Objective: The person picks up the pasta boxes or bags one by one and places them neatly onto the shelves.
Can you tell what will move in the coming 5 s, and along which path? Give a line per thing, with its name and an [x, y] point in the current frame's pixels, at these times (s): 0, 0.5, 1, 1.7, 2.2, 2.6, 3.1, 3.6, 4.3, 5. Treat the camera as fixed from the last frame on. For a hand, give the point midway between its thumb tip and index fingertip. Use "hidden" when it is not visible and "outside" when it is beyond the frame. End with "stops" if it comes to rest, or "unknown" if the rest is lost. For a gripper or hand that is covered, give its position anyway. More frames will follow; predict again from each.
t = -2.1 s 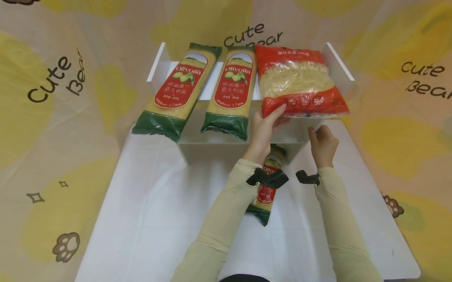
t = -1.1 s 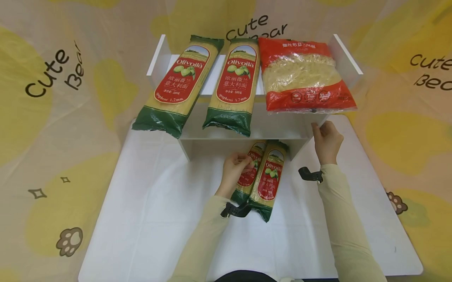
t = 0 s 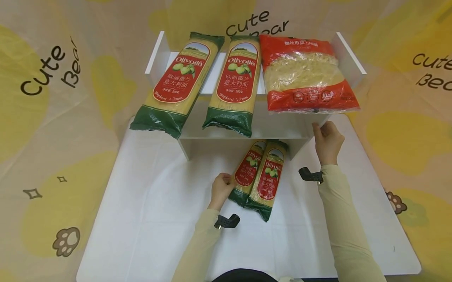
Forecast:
green and yellow spaghetti pack: [248, 172] [248, 172] [247, 174] [247, 173] [244, 178] [239, 182] [230, 194] [231, 203] [226, 192] [215, 167]
left hand: [232, 180] [235, 191] [236, 191] [236, 192] [233, 196] [226, 199] [216, 209] [210, 221] [204, 216] [203, 192]

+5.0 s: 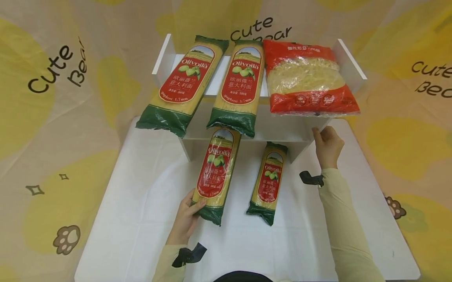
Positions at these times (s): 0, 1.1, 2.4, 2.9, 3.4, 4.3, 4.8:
green and yellow spaghetti pack: [217, 168] [222, 147] stops
left hand: [204, 193] [213, 164] [207, 170] [235, 195] [251, 203] [252, 207] [253, 212]

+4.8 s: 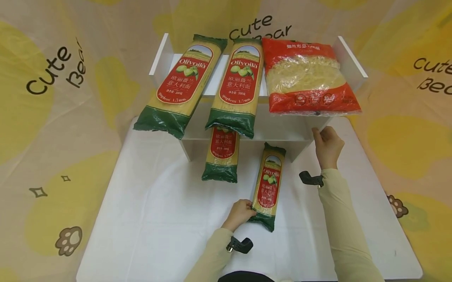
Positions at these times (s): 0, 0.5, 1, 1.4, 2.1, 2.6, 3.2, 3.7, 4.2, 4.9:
green and yellow spaghetti pack: [268, 186] [268, 187] [265, 186] [264, 193] [262, 196] [261, 207] [262, 209] [264, 203] [263, 184] [268, 163]
left hand: [253, 212] [258, 213] [252, 208] [252, 210] [253, 211] [252, 221] [251, 221] [250, 219] [255, 201] [266, 184]

